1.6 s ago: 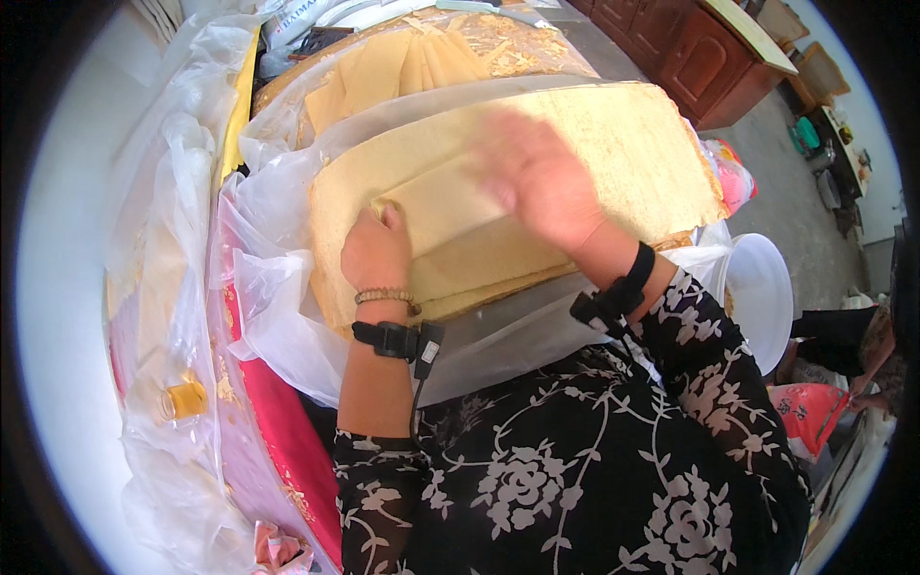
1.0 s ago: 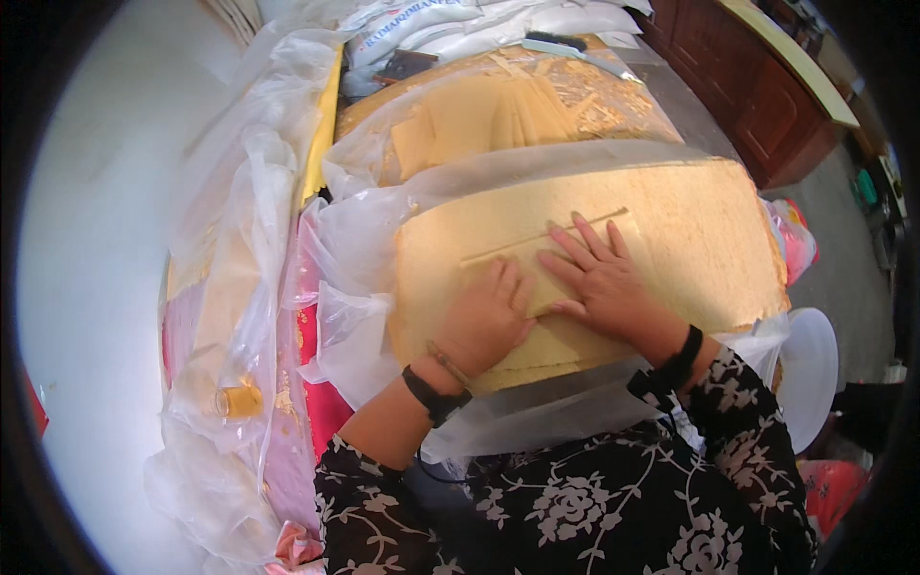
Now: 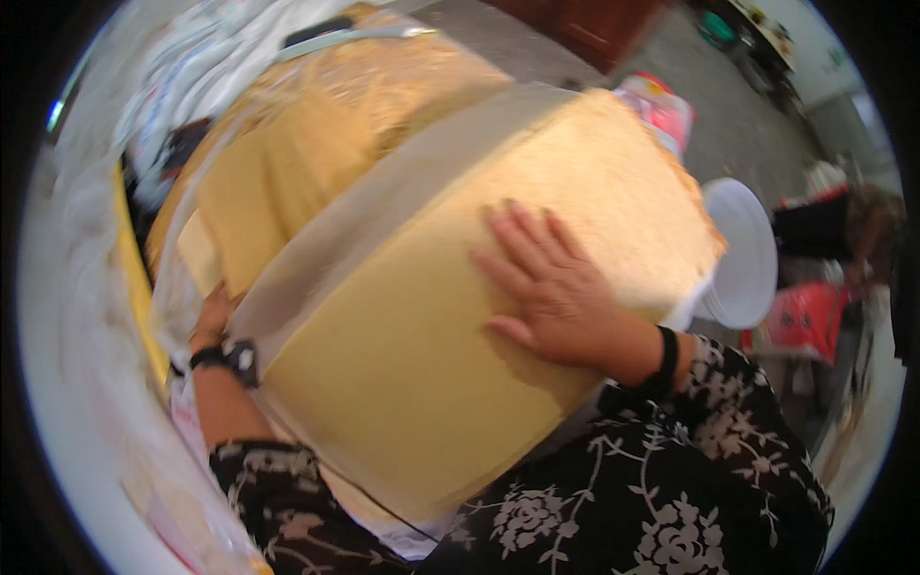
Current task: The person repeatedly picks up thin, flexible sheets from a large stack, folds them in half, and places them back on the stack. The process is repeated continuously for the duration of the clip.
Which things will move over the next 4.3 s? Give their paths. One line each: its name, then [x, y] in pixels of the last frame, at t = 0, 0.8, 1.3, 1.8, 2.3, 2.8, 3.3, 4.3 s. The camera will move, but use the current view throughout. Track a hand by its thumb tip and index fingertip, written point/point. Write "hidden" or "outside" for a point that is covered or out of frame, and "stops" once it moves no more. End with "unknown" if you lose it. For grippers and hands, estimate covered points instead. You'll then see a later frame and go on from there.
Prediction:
thin yellow pancake sheet: [467, 295] [555, 279] [579, 273] [590, 264] [594, 281] [557, 269] [436, 309] [386, 409]
left hand: [234, 293]/[229, 279] [565, 366]/[560, 315] [615, 323]/[608, 282] [622, 313]/[606, 280] [683, 270]/[670, 245] [665, 244]/[659, 261] [389, 494]/[391, 478] [378, 503]/[325, 523]
right hand: [495, 322]/[483, 250] [680, 279]/[668, 270] [679, 264]/[671, 251] [687, 249]/[670, 240] [686, 243]/[666, 233] [647, 235]/[633, 240] [652, 230]/[636, 235] [459, 397]/[456, 357]

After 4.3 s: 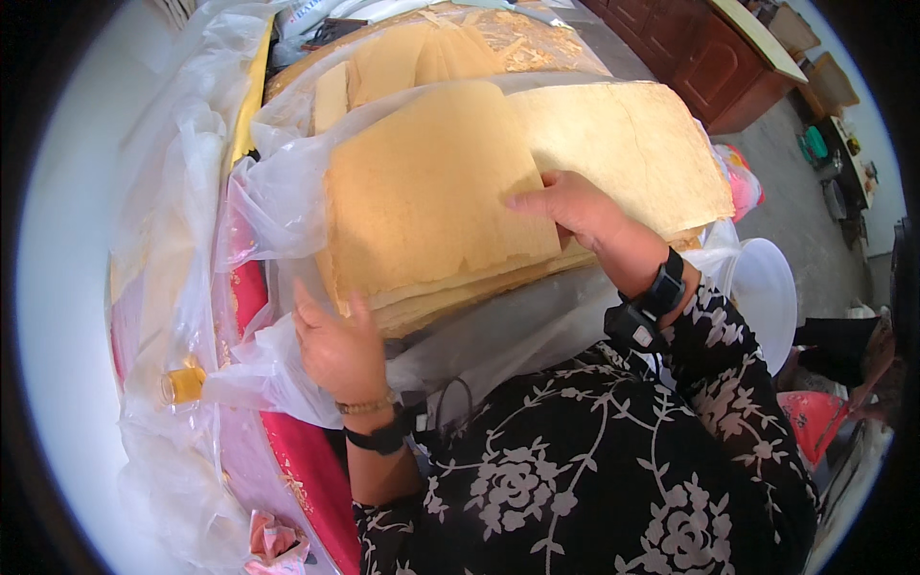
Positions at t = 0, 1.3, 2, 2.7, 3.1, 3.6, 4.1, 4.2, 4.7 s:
thin yellow pancake sheet: [438, 194] [412, 183] [355, 174] hidden [413, 150] [494, 202] [454, 189] [450, 191] [470, 204]
left hand: [370, 290]/[313, 274] [435, 236]/[436, 209] [325, 232]/[328, 208] unknown
right hand: [503, 198]/[507, 196] [495, 210]/[500, 172] [472, 166]/[471, 143] [473, 172]/[466, 149] [592, 149]/[517, 144] [563, 222]/[548, 218] [582, 240]/[581, 210] [557, 247]/[547, 211] [509, 256]/[486, 212]

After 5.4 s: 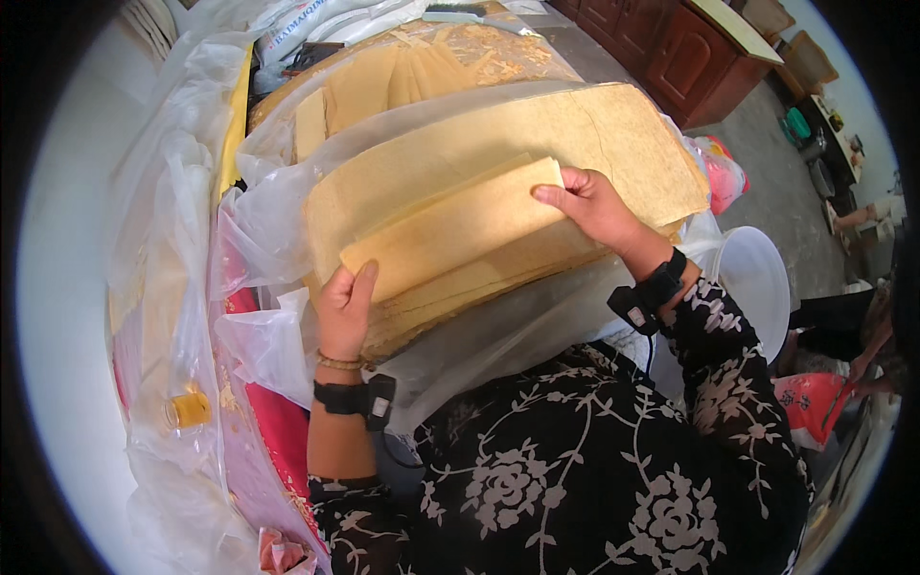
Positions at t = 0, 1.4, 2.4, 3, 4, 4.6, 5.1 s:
thin yellow pancake sheet: [453, 227] [451, 227] [311, 127] stops
thin yellow pancake sheet: [546, 144] [546, 144] [546, 144] [546, 144] [629, 169] [615, 169] [523, 166]
left hand: [370, 268]/[367, 288] [429, 261]/[436, 225] [314, 114]/[311, 108] [575, 262]/[569, 203] [633, 229]/[635, 188] [666, 205]/[653, 188] [611, 111]/[599, 132]
right hand: [530, 197]/[524, 196] [516, 195]/[496, 154] [544, 192]/[542, 152] [681, 211]/[684, 192] [697, 197]/[684, 201] [696, 190]/[683, 188] [643, 208]/[642, 193]

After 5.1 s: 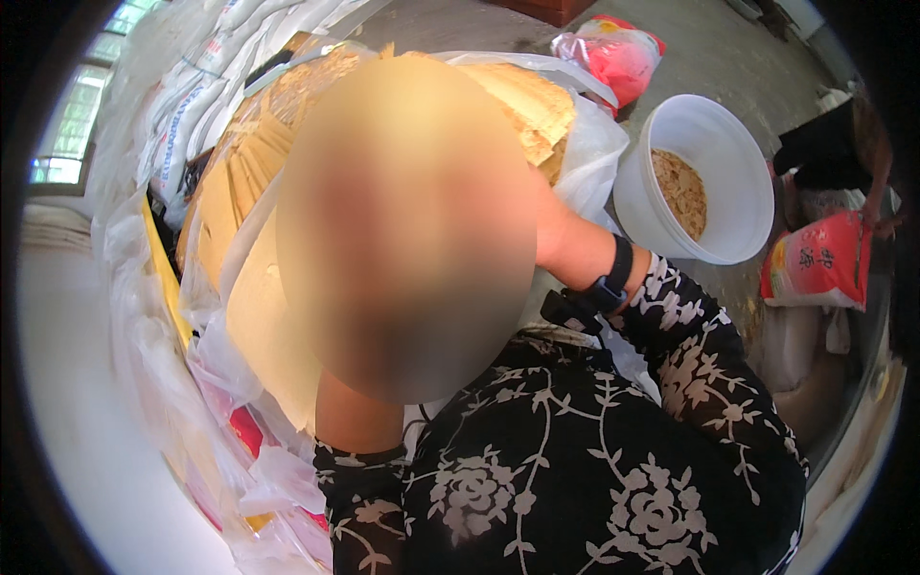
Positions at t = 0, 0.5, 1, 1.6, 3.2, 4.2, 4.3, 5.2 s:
thin yellow pancake sheet: [309, 259] [288, 319] [302, 322] [295, 333] [325, 306] [307, 297] [303, 298] [323, 276]
left hand: [331, 156]/[334, 188] [258, 412]/[256, 390] [285, 401]/[279, 392] [293, 421]/[281, 413] [292, 398]/[300, 402] [278, 400]/[286, 385] [283, 398]/[290, 382] [305, 365]/[303, 351]
right hand: [447, 214]/[444, 192] [371, 274]/[372, 254] [312, 342]/[340, 354] [296, 347]/[308, 337] [320, 282]/[338, 268] [300, 252]/[277, 206] [311, 284]/[280, 250] [368, 251]/[369, 244]

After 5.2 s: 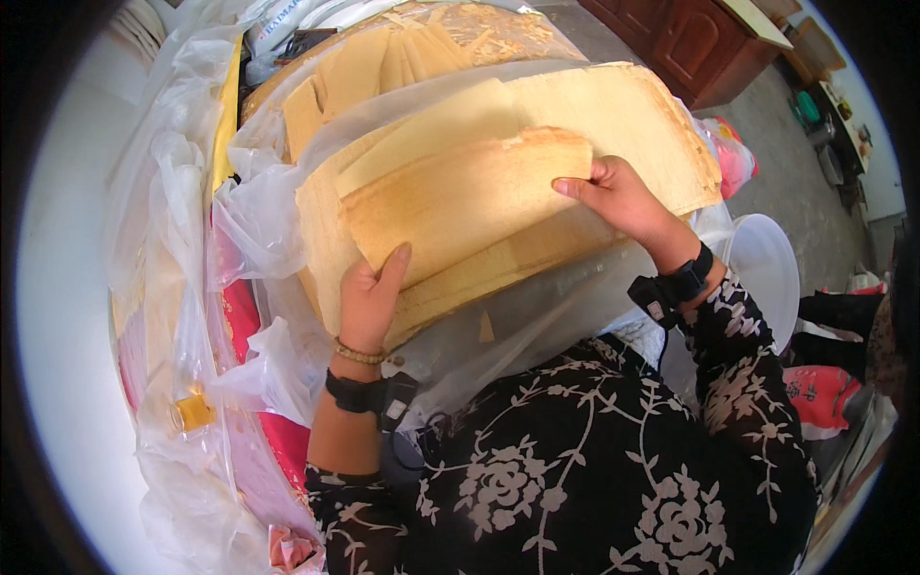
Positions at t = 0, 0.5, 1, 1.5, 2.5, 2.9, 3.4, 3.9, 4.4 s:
thin yellow pancake sheet: [460, 187] [445, 192] [475, 214] [468, 200] [470, 206] [460, 169] [545, 173] [251, 114] [296, 137]
left hand: [409, 261]/[407, 246] [420, 256]/[383, 211] [410, 292]/[415, 259] [392, 235]/[370, 237] [426, 267]/[430, 209] [430, 222]/[427, 188] [468, 195]/[456, 157] [263, 136]/[262, 124] [277, 145]/[267, 149]
right hand: [557, 186]/[551, 182] [529, 199]/[504, 181] [568, 213]/[554, 194] [538, 159]/[559, 171] [501, 160]/[485, 137] [562, 178]/[537, 194] [562, 150]/[543, 139] [520, 199]/[518, 159] [510, 196]/[506, 152]

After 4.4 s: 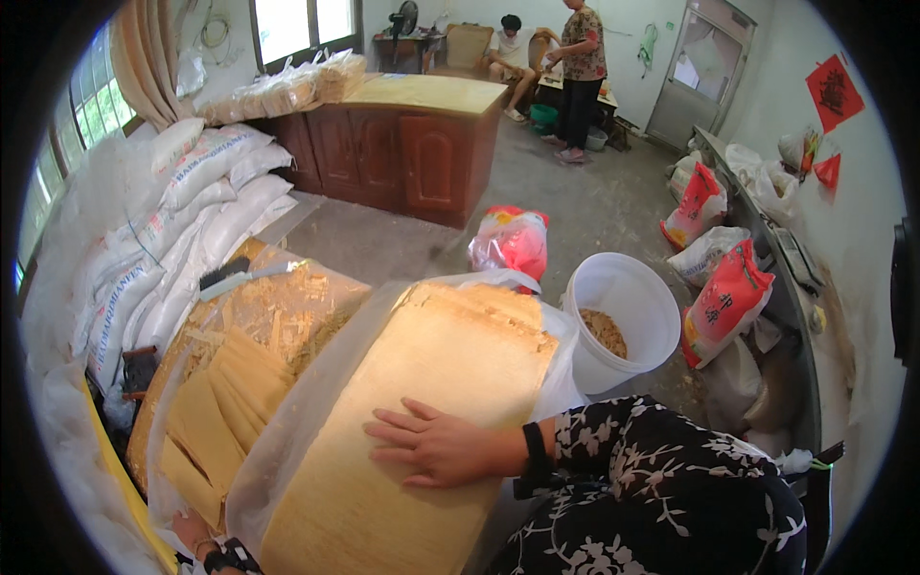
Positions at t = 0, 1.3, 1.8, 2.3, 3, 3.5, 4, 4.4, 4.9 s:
thin yellow pancake sheet: [190, 482] hidden hidden hidden hidden [205, 536] [205, 536] [205, 536] hidden
thin yellow pancake sheet: [410, 424] [410, 424] [401, 433] [382, 440] [260, 522] [305, 520] [303, 522] outside [280, 561]
left hand: [186, 507]/[179, 511] [449, 546]/[411, 518] [477, 485]/[447, 463] [501, 408]/[488, 392] outside outside [392, 564]/[345, 561] unknown
right hand: [408, 483]/[376, 453] [555, 387]/[542, 391] [534, 383]/[526, 384] [506, 389]/[497, 395] [521, 436]/[520, 451] [376, 535]/[387, 525] [359, 543]/[353, 535] [388, 551]/[354, 538] [431, 555]/[396, 539]

